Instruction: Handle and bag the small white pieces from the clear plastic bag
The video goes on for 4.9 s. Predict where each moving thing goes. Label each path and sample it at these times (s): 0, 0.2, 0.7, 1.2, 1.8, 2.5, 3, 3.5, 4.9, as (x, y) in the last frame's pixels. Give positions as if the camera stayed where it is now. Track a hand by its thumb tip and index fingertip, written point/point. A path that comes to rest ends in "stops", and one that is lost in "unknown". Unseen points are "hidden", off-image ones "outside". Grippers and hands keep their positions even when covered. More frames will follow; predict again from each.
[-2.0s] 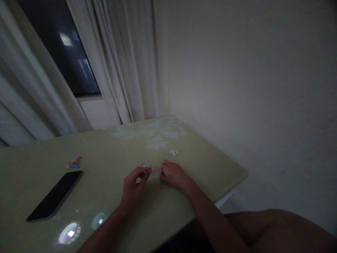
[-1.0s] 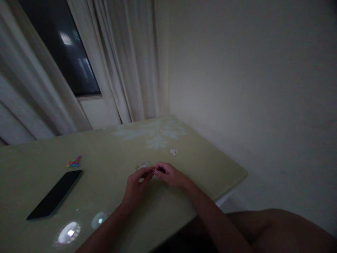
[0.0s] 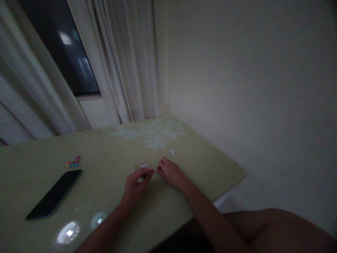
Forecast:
small white piece: (155, 171) (155, 170) (153, 171) (148, 167) (149, 169) (154, 170) (152, 171) (153, 173) (162, 164)
left hand: (152, 172)/(154, 172) (152, 173)/(155, 171) (152, 173)/(153, 172) (147, 169)/(148, 168) (150, 171)/(150, 170) (152, 172)/(154, 170) (152, 172)/(154, 170) (151, 173)/(154, 171) (133, 156)/(134, 155)
right hand: (157, 171)/(157, 171) (156, 169)/(157, 171) (152, 171)/(154, 173) (152, 175)/(151, 164) (153, 178)/(149, 173) (153, 172)/(154, 173) (152, 170)/(153, 172) (150, 179)/(155, 174) (155, 167)/(156, 165)

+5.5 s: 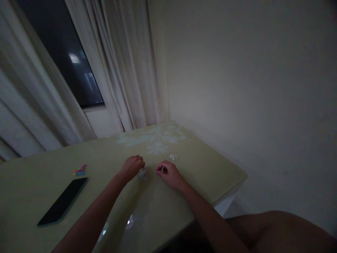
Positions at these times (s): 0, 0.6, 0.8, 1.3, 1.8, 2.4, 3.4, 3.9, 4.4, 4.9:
small clear plastic box: (143, 174) (143, 172) (146, 175) (150, 179) (150, 177) (150, 176) (151, 176) (151, 178) (149, 180) (151, 177)
bunch of small white pieces: (173, 157) (173, 157) (173, 156) (172, 157) (154, 171) (152, 172) (153, 171) (153, 174) (152, 176) (153, 173)
left hand: (142, 166)/(142, 170) (142, 172)/(142, 165) (147, 179)/(146, 169) (151, 185)/(152, 172) (150, 182)/(147, 163) (152, 182)/(152, 171) (150, 182)/(151, 172) (150, 184)/(152, 172) (149, 186)/(151, 173) (151, 183)/(153, 171)
right hand: (157, 173)/(157, 172) (170, 161)/(171, 153) (168, 166)/(172, 157) (171, 162)/(174, 159) (156, 180)/(158, 172) (154, 180)/(152, 172) (156, 175)/(153, 168) (158, 181)/(151, 170) (155, 180)/(151, 172) (155, 178)/(150, 171)

